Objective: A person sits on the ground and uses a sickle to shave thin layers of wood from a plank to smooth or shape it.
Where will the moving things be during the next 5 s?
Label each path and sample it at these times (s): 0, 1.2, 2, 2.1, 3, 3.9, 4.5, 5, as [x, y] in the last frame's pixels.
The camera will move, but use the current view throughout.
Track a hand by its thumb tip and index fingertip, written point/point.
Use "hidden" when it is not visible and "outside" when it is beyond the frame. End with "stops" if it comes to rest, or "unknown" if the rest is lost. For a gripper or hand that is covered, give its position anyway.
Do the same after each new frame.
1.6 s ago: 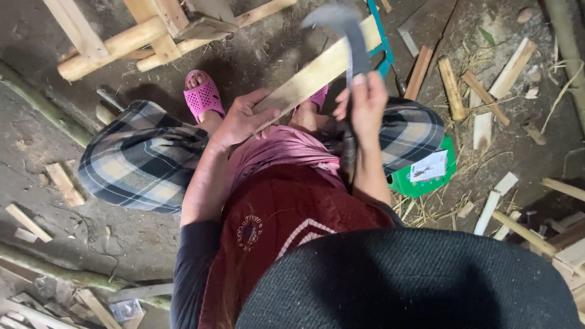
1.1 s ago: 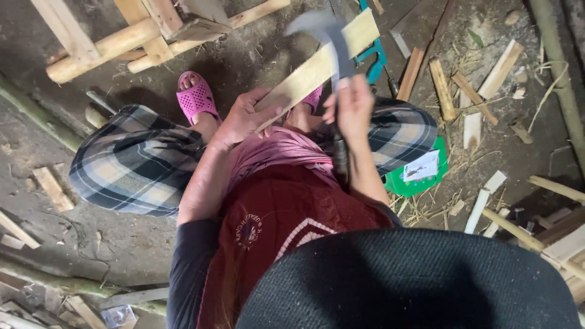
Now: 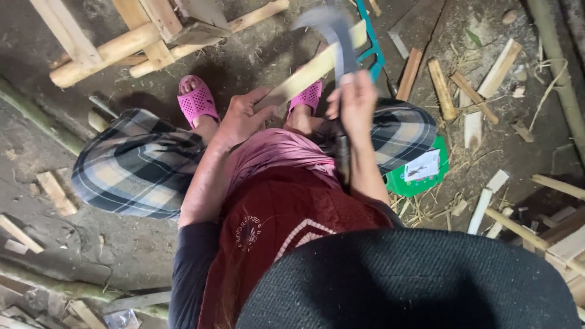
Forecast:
flat pale wooden plank: [311, 71] [301, 64] [294, 95] [293, 98] [320, 102] [334, 101] [275, 83] [289, 107]
dark curved sickle: [346, 78] [320, 90] [330, 93] [333, 92] [335, 94] [337, 97] [315, 100] [294, 115]
left hand: [273, 110]/[275, 90] [271, 107]/[272, 93] [262, 138]/[266, 118] [261, 140]/[265, 121] [279, 142]/[283, 124] [296, 148]/[298, 128] [259, 115]/[260, 105] [257, 139]/[263, 122]
right hand: [351, 78]/[347, 83] [326, 101]/[319, 80] [327, 101]/[334, 78] [331, 100]/[339, 73] [366, 80]/[368, 77] [376, 83]/[373, 79] [317, 116]/[310, 116] [296, 126]/[297, 92]

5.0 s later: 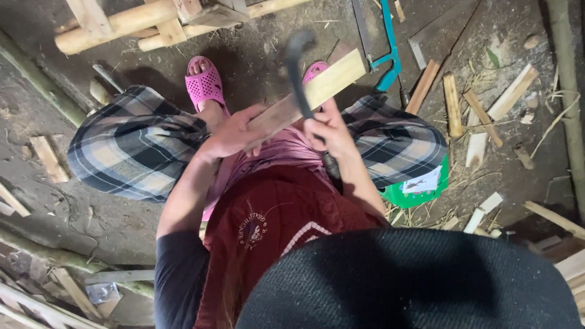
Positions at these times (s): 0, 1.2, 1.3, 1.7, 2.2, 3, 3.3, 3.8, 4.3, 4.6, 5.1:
flat pale wooden plank: [302, 102] [340, 67] [348, 71] [352, 72] [333, 90] [272, 52] [285, 52] [319, 83] [294, 117] [304, 113] [295, 111]
dark curved sickle: [306, 111] [320, 106] [326, 102] [337, 103] [340, 101] [328, 102] [347, 98] [325, 106] [351, 103] [353, 100] [358, 98]
left hand: [264, 132]/[273, 114] [298, 117]/[296, 82] [298, 123]/[295, 79] [300, 110]/[302, 99] [288, 116]/[288, 97] [291, 62]/[282, 50] [289, 62]/[288, 36] [317, 107]/[322, 80] [291, 138]/[299, 106] [300, 118]/[309, 100] [313, 112]/[320, 92]
right hand: [307, 123]/[312, 88] [321, 113]/[326, 76] [325, 109]/[329, 78] [338, 108]/[342, 78] [341, 111]/[343, 85] [331, 111]/[333, 87] [348, 106]/[347, 81] [321, 116]/[332, 81] [349, 113]/[361, 78] [351, 107]/[361, 72] [356, 103]/[371, 66]

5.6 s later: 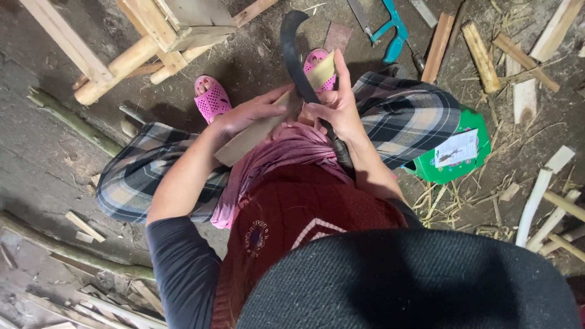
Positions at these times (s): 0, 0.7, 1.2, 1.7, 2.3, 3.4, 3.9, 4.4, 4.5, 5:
flat pale wooden plank: [277, 109] [272, 110] [259, 120] [264, 117] [258, 119] [243, 139] [255, 136] [273, 132] [269, 133] [267, 130]
dark curved sickle: [311, 97] [321, 92] [324, 88] [317, 95] [316, 93] [326, 87] [315, 96] [329, 90] stops
left hand: [283, 110]/[296, 84] [279, 106]/[299, 81] [268, 117]/[285, 102] [271, 112]/[292, 87] [262, 110]/[285, 91] [259, 128]/[274, 99] [273, 119]/[285, 93] [279, 127]/[295, 97] [281, 123]/[294, 92] [283, 126]/[297, 91]
right hand: [311, 109]/[338, 51] [319, 103]/[341, 50] [321, 93]/[323, 63] [315, 105]/[326, 54] [315, 101]/[319, 59] [322, 93]/[321, 66] [314, 109]/[319, 64] [326, 97]/[331, 63] [326, 99]/[333, 61] [330, 98]/[334, 66]

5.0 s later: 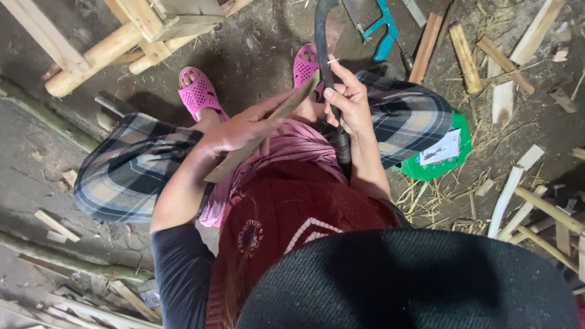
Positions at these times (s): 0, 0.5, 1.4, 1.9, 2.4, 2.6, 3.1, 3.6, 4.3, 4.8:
flat pale wooden plank: [263, 126] [262, 120] [275, 116] [282, 100] [270, 113] [268, 109] [263, 109] [253, 116] [265, 111] [258, 112]
dark curved sickle: [328, 83] [333, 87] [334, 86] [318, 89] [329, 82] [319, 85] [314, 89] [319, 87] [309, 94] [292, 104]
left hand: [281, 123]/[295, 86] [275, 105]/[296, 91] [275, 118]/[295, 86] [291, 112]/[292, 70] [276, 121]/[290, 84] [275, 117]/[282, 80] [267, 117]/[283, 81] [256, 126]/[274, 93] [272, 117]/[274, 79] [268, 120]/[268, 78]
right hand: [328, 94]/[332, 61] [332, 92]/[329, 81] [335, 90]/[333, 67] [316, 99]/[318, 61] [328, 94]/[337, 49] [319, 101]/[334, 44] [315, 106]/[332, 45] [318, 99]/[319, 59] [310, 111]/[331, 53] [294, 121]/[325, 57]

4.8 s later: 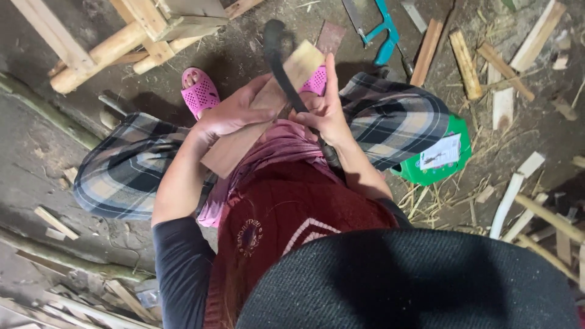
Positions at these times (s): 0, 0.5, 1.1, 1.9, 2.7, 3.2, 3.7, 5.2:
flat pale wooden plank: [263, 109] [251, 123] [256, 122] [251, 125] [253, 124] [260, 121] [264, 116] [244, 119]
dark curved sickle: [297, 102] [320, 90] [324, 89] [314, 95] [314, 95] [314, 94] [306, 97] [330, 88]
left hand: [273, 116]/[274, 75] [254, 127]/[267, 91] [265, 141]/[267, 92] [259, 134]/[274, 90] [267, 135]/[267, 86] [269, 126]/[281, 87] [285, 95]/[298, 107] [277, 93]/[304, 84]
right hand: [298, 119]/[331, 56] [319, 101]/[322, 71] [325, 103]/[326, 69] [316, 112]/[316, 65] [317, 110]/[317, 65] [315, 113]/[321, 56] [307, 116]/[329, 50] [328, 99]/[332, 64]

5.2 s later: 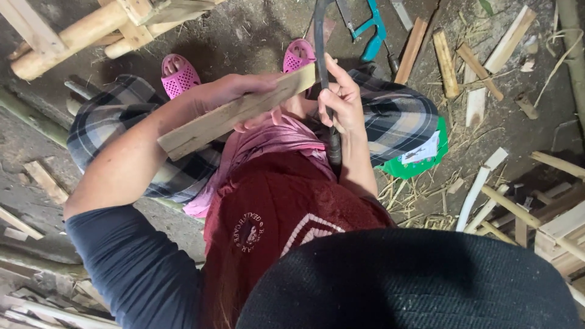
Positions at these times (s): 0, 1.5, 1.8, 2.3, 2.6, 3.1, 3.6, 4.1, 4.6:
flat pale wooden plank: [238, 111] [241, 107] [224, 108] [233, 108] [231, 108] [253, 99] [243, 106] [244, 98] [238, 105]
dark curved sickle: [324, 82] [299, 92] [323, 82] [317, 84] [316, 87] [291, 93] [317, 83] [297, 90] [315, 87]
left hand: [273, 86]/[300, 77] [268, 78]/[294, 78] [258, 80]/[290, 83] [264, 86]/[289, 73] [261, 83]/[295, 76] [271, 114]/[279, 60] [259, 115]/[277, 60] [259, 111]/[270, 51] [255, 114]/[270, 60]
right hand: [322, 93]/[327, 57] [300, 108]/[318, 55] [321, 91]/[330, 54] [316, 101]/[320, 58] [313, 102]/[320, 55] [292, 112]/[330, 52] [316, 95]/[325, 55] [297, 108]/[322, 49] [312, 99]/[320, 59]

